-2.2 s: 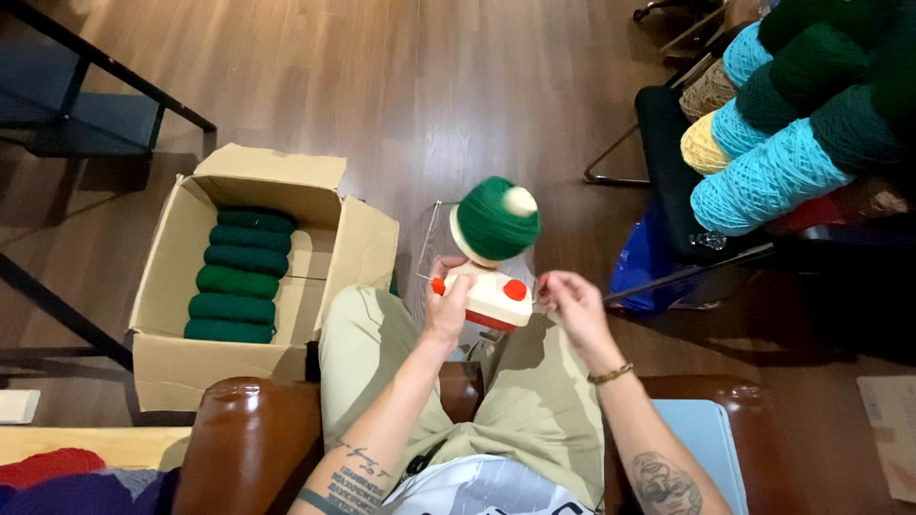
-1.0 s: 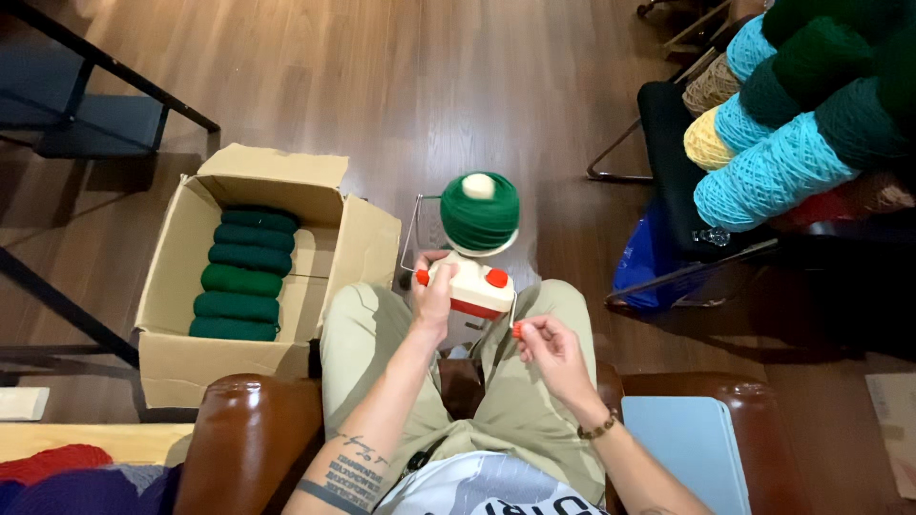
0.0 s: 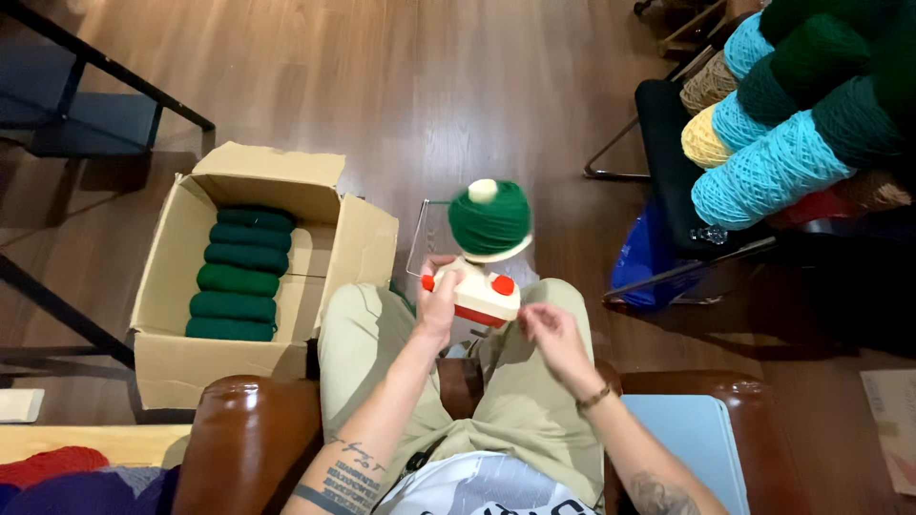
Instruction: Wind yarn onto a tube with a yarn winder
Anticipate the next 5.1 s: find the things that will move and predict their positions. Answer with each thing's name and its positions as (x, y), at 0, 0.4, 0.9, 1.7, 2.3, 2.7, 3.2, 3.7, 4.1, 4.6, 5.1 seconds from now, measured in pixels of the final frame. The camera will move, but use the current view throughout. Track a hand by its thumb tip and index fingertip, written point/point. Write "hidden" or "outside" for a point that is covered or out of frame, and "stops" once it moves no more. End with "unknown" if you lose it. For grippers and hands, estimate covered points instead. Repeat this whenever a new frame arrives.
right hand: (526, 313)/(520, 309) (537, 300)/(534, 289) (545, 284)/(541, 280) (540, 301)/(535, 300) (518, 326)/(512, 329) (553, 273)/(550, 263) (538, 291)/(531, 291) (517, 332)/(515, 322) (561, 273)/(557, 266) (523, 324)/(516, 323) (528, 330)/(523, 320)

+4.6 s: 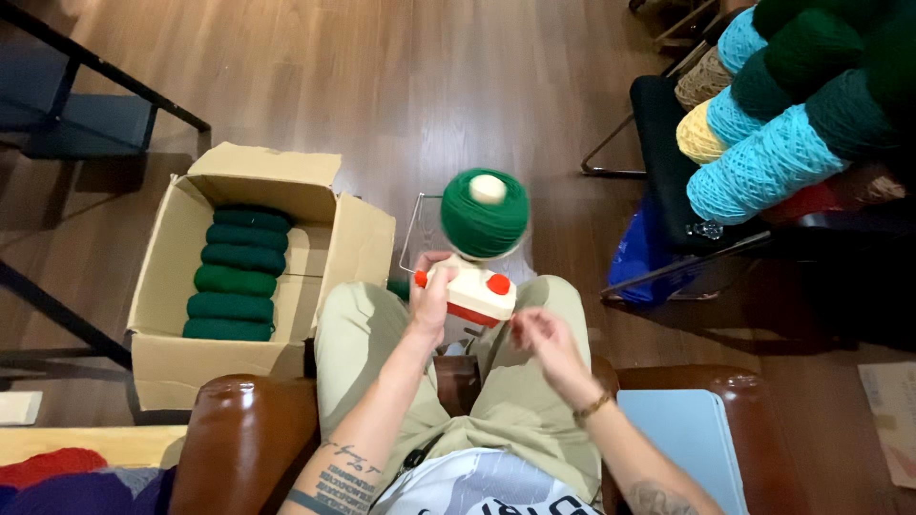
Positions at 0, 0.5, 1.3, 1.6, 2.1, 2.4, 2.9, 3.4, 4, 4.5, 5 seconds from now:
left hand: (452, 271)/(449, 257) (449, 268)/(447, 254) (447, 264)/(441, 252) (465, 281)/(460, 268) (444, 269)/(439, 257) (461, 281)/(457, 269) (448, 275)/(444, 262) (451, 273)/(448, 263) (456, 261)/(451, 250) (471, 276)/(467, 263) (469, 259)/(464, 246)
right hand: (521, 320)/(514, 319) (525, 325)/(521, 315) (521, 328)/(510, 316) (538, 291)/(529, 284) (514, 333)/(505, 325) (547, 276)/(543, 266) (518, 339)/(513, 330) (545, 267)/(542, 260) (534, 318)/(530, 308) (557, 281)/(550, 280) (551, 308)/(547, 299)

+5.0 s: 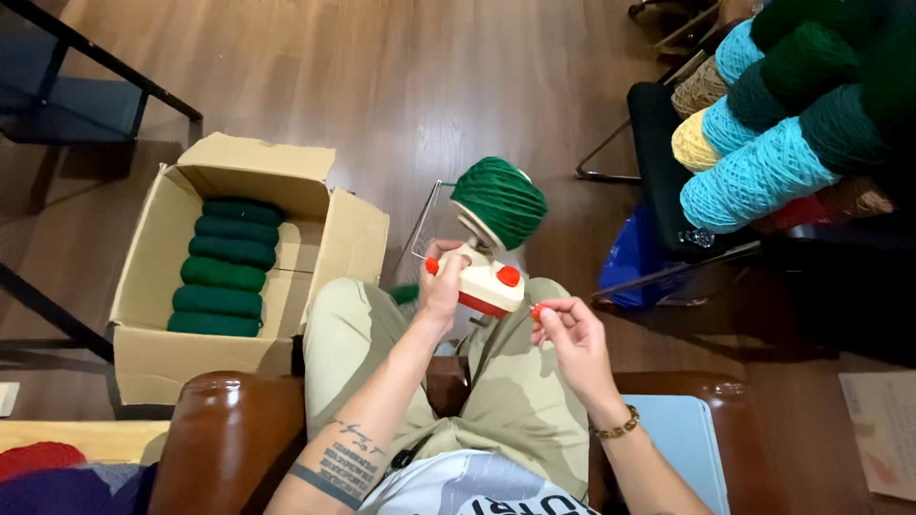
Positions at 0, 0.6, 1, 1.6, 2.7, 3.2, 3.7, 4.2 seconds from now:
cream and red yarn winder with green yarn ball: (484, 270) (493, 275) (491, 276) (492, 280) (487, 278) (520, 289) (512, 295) (511, 298)
loose green yarn skein: (405, 293) (405, 293) (405, 293) (405, 293) (405, 293) (405, 293) (420, 235) (426, 264)
left hand: (464, 260)/(460, 247) (470, 267)/(465, 253) (470, 265)/(466, 252) (469, 274)/(467, 258) (471, 274)/(465, 259) (448, 272)/(458, 258) (449, 230)/(443, 212) (455, 219)/(457, 220)
right hand: (546, 312)/(541, 303) (551, 288)/(546, 283) (565, 288)/(566, 272) (539, 307)/(539, 299) (533, 320)/(539, 296) (536, 313)/(528, 285) (533, 319)/(522, 287) (527, 323)/(521, 288)

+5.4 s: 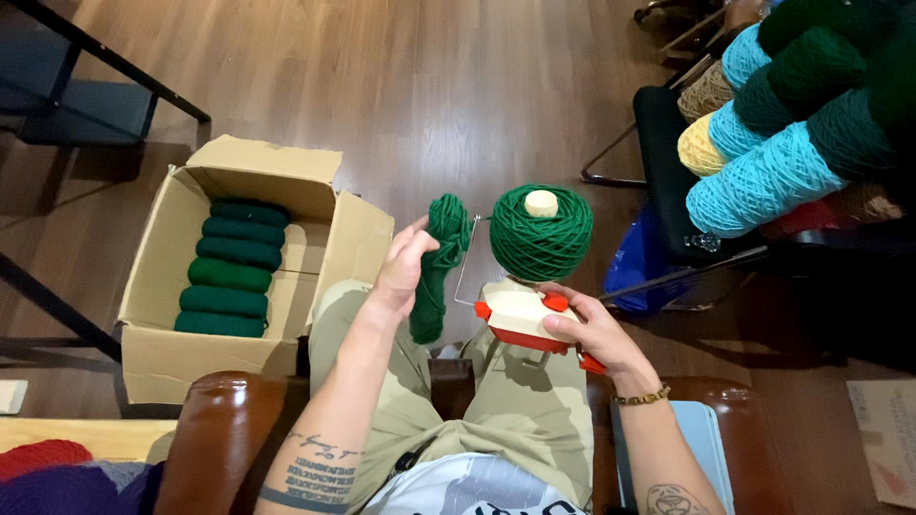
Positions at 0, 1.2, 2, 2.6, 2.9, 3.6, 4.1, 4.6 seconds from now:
cream and red yarn winder with green yarn ball: (524, 299) (527, 298) (501, 276) (470, 262) (485, 277) (493, 282) (488, 270) (488, 270)
loose green yarn skein: (437, 263) (437, 292) (429, 307) (424, 318) stops
left hand: (430, 245)/(438, 222) (447, 210)/(454, 226) (513, 289)/(486, 270) (474, 266)/(458, 259) (487, 286)/(471, 274) (503, 294)/(482, 275) (492, 270)/(475, 262) (492, 264)/(478, 265)
right hand: (543, 322)/(536, 289) (543, 322)/(543, 289) (519, 302)/(539, 255) (536, 290)/(531, 279) (567, 245)/(559, 236) (574, 256)/(569, 246) (548, 301)/(542, 294) (572, 243)/(567, 232)

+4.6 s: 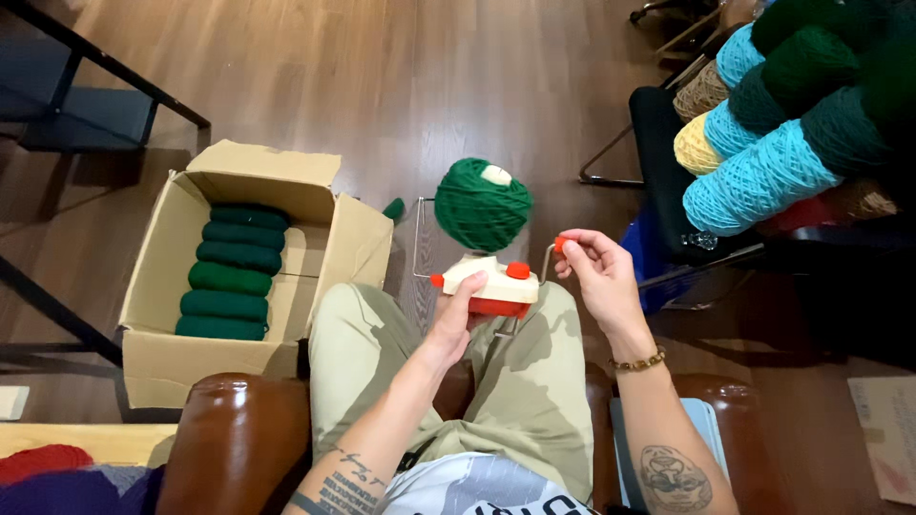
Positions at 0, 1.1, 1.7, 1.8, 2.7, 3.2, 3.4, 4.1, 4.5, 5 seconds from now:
cream and red yarn winder with green yarn ball: (485, 272) (492, 271) (496, 279) (492, 277) (488, 267) (489, 270) (488, 264) (495, 263) (512, 265) (532, 271)
loose green yarn skein: (392, 212) (392, 212) (392, 212) (392, 212) (392, 212) (392, 212) (392, 212) (392, 212) (392, 212) (455, 221)
left hand: (489, 265)/(476, 267) (496, 264)/(475, 260) (500, 273)/(485, 272) (495, 276)/(476, 271) (490, 264)/(471, 257) (490, 267)/(478, 266) (484, 261)/(478, 267) (496, 255)/(485, 252) (524, 274)/(499, 254) (467, 227)/(466, 206)
right hand: (568, 243)/(563, 232) (577, 266)/(569, 257) (576, 256)/(570, 250) (580, 253)/(572, 246) (571, 278)/(563, 271) (560, 267)/(554, 261) (572, 243)/(565, 233) (576, 256)/(580, 236) (527, 293)/(540, 241) (563, 298)/(556, 250)

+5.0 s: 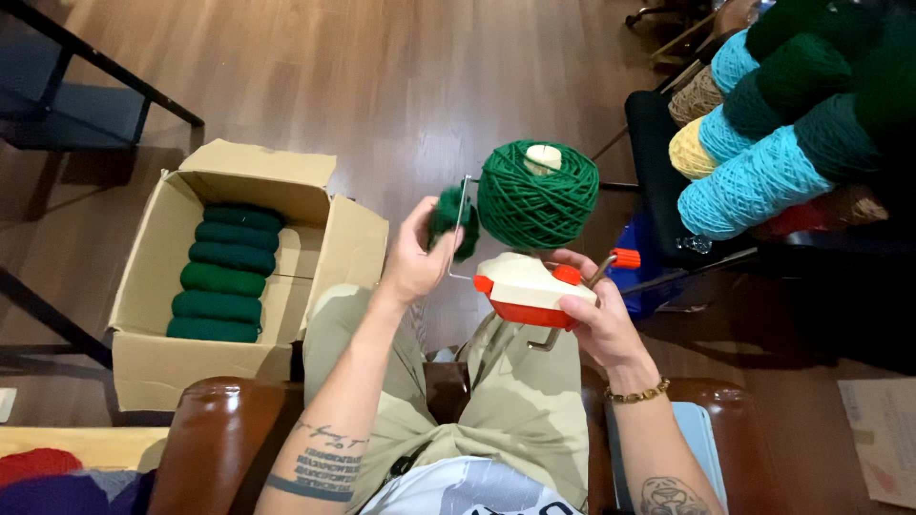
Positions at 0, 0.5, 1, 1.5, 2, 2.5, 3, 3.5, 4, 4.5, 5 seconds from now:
cream and red yarn winder with green yarn ball: (530, 275) (530, 273) (530, 279) (534, 279) (544, 270) (544, 267) (504, 273) (477, 264) (493, 275) (480, 265) (487, 272)
loose green yarn skein: (452, 223) (443, 252) (438, 260) (448, 241) (430, 258) (409, 309) stops
left hand: (464, 230)/(464, 209) (434, 211)/(433, 202) (464, 204)/(452, 217) (445, 223)/(455, 220) (456, 210)/(460, 218) (435, 227)/(441, 227) (512, 287)/(479, 257) (478, 275)/(447, 250) (498, 290)/(470, 263) (491, 279)/(458, 248) (496, 290)/(465, 254)
right hand: (561, 302)/(553, 254) (559, 299)/(555, 254) (557, 306)/(555, 256) (560, 305)/(560, 258) (570, 300)/(570, 255) (567, 298)/(571, 248) (553, 277)/(560, 241) (554, 317)/(548, 303) (570, 243)/(565, 235) (548, 306)/(539, 301) (577, 236)/(566, 227)

